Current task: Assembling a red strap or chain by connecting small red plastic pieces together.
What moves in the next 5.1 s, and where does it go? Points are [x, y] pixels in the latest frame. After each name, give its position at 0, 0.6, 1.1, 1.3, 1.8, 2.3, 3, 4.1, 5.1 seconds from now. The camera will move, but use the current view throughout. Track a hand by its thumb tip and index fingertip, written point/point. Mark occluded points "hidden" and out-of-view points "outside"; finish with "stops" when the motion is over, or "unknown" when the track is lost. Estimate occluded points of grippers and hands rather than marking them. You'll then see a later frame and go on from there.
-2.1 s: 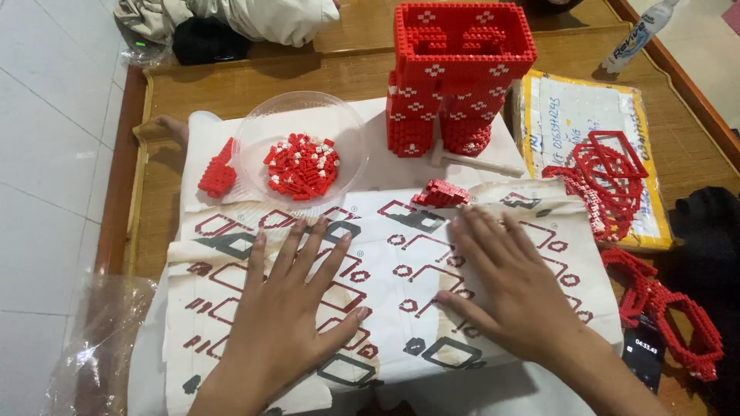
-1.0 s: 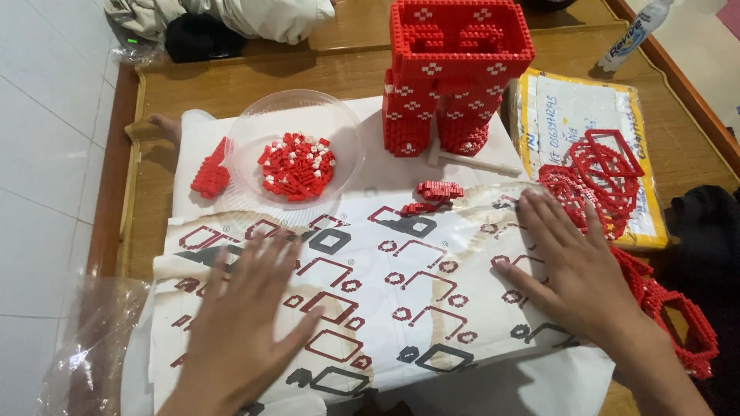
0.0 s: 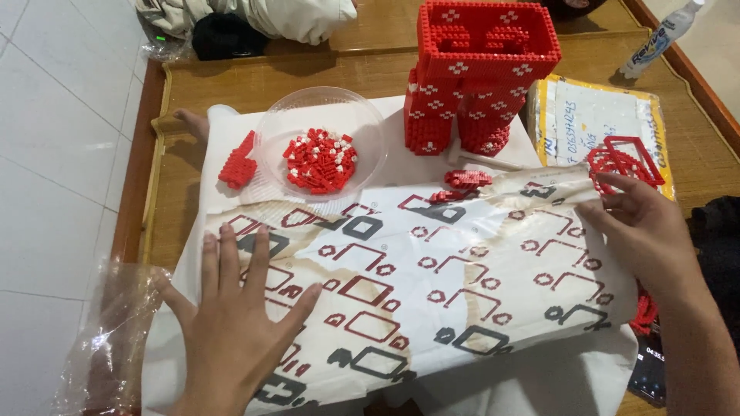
stained paper instruction sheet: [405, 283] [434, 273] [429, 269] stops
left hand: [314, 286]/[260, 224] [285, 270]/[264, 219] [277, 277]/[253, 229] [279, 277]/[244, 227] [258, 275]/[238, 228] [246, 272]/[238, 233] [241, 272]/[235, 229] [239, 272]/[235, 229] [247, 174]/[223, 135]
right hand: [583, 207]/[593, 176] [407, 285]/[399, 225] [408, 287]/[405, 216] [408, 286]/[412, 209] [409, 289]/[417, 206] [411, 291]/[426, 200] stops

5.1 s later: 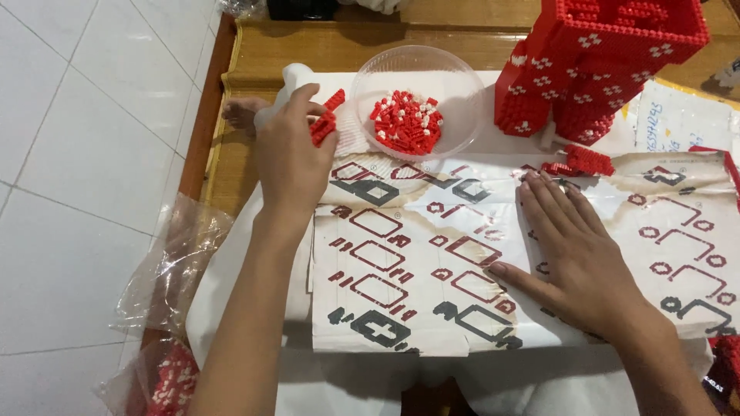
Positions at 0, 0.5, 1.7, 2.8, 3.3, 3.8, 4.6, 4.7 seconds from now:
small red brick block: [323, 127] [320, 155] [305, 148] [324, 158] [324, 159] [331, 162] stops
left hand: [334, 134]/[319, 90] [341, 152]/[318, 135] [312, 151]/[287, 122] [320, 149]/[316, 127] [316, 148]/[317, 129] [324, 150]/[324, 132] [329, 153]/[327, 145] [328, 152]/[328, 144]

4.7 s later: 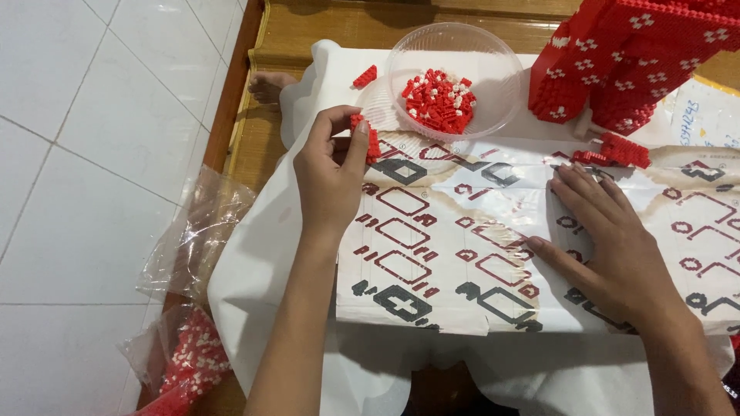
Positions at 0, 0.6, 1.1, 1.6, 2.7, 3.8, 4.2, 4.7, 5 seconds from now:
small red brick block: [367, 140] [340, 127] [335, 127] [337, 128] [359, 133] [385, 143] [389, 143] [388, 142] [376, 128]
red brick block with white specks: [624, 151] [624, 151] [624, 151] [624, 151] [624, 151] [624, 151] [618, 153] [564, 175] [586, 157]
small flat red brick strip: [590, 157] [590, 157] [590, 157] [590, 157] [590, 157] [590, 157] [583, 158] [537, 185] [533, 184]
left hand: [363, 124]/[363, 116] [324, 114]/[327, 102] [315, 115]/[322, 103] [317, 114]/[324, 104] [342, 116]/[345, 111] [379, 126]/[378, 119] [382, 129]/[383, 120] [382, 127]/[381, 119] [383, 133]/[375, 101]
right hand: [532, 245]/[552, 180] [532, 246]/[552, 180] [533, 246]/[552, 179] [533, 247]/[551, 179] [619, 206]/[612, 153] [649, 190]/[652, 172] [611, 168]/[616, 135] [566, 192]/[561, 159] [573, 178]/[580, 140]

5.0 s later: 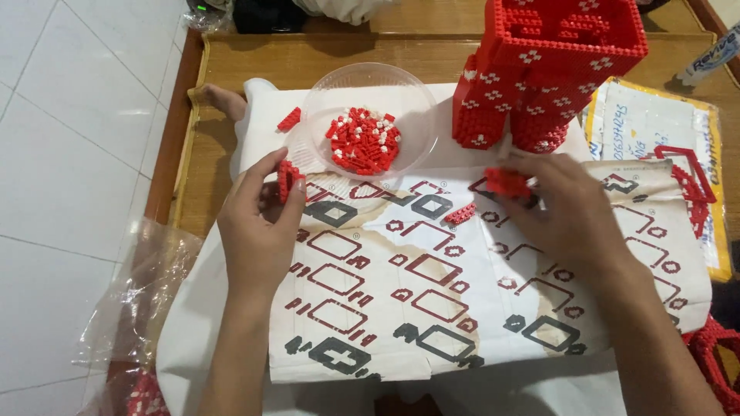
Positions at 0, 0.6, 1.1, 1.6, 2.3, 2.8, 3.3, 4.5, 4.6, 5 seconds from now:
small red brick block: [288, 180] [293, 180] [291, 147] [292, 149] [295, 147] [292, 152] stops
red brick block with white specks: [508, 183] [523, 178] stops
left hand: [299, 183]/[287, 151] [298, 180]/[292, 169] [300, 142]/[285, 144] [300, 143]/[284, 135] [298, 141]/[282, 130] [307, 152]/[290, 139] [249, 118]/[240, 107] [295, 145]/[283, 129] [298, 146]/[286, 129] [305, 151]/[290, 132]
right hand: [497, 205]/[498, 168] [515, 196]/[518, 163] [517, 192]/[514, 177] unknown

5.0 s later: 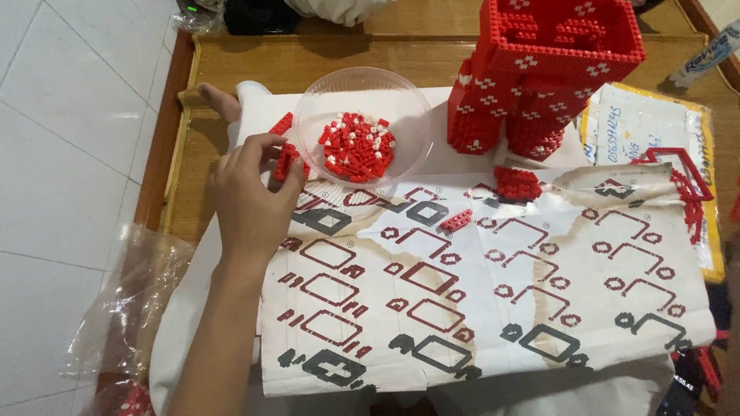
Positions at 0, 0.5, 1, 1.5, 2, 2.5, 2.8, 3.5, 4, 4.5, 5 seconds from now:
notched red brick frame: hidden [670, 162] [503, 217] [457, 206] [350, 75] [335, 90] [348, 91] [348, 96] [340, 84] [357, 58] [377, 64]
left hand: [299, 157]/[283, 138] [293, 158]/[284, 143] [292, 158]/[283, 146] [289, 156]/[279, 148] [240, 32]/outside [337, 96]/[342, 78] [374, 117]/[369, 107] [373, 124]/[368, 110] [365, 109]/[364, 103] [367, 110]/[366, 97] [376, 117]/[366, 100]

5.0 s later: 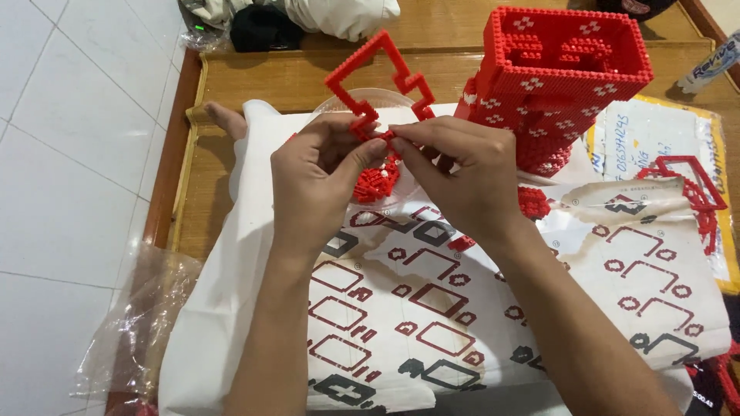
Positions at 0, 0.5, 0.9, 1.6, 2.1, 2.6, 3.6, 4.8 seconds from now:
notched red brick frame: [382, 92] [379, 91] [379, 87] [372, 65] [338, 74] [381, 85] [358, 81] [338, 85]
left hand: [381, 144]/[371, 127] [376, 141]/[370, 122] [375, 139]/[371, 122] [362, 121]/[355, 109] [346, 118]/[338, 105] [368, 131]/[368, 114] [353, 122]/[353, 123] [358, 136]/[353, 131]
right hand: [393, 141]/[392, 132] [391, 135]/[388, 129] [396, 132]/[392, 124] [401, 118]/[400, 109] [390, 142]/[389, 136] [394, 123]/[399, 109] [385, 120]/[379, 114] [386, 139]/[374, 117]

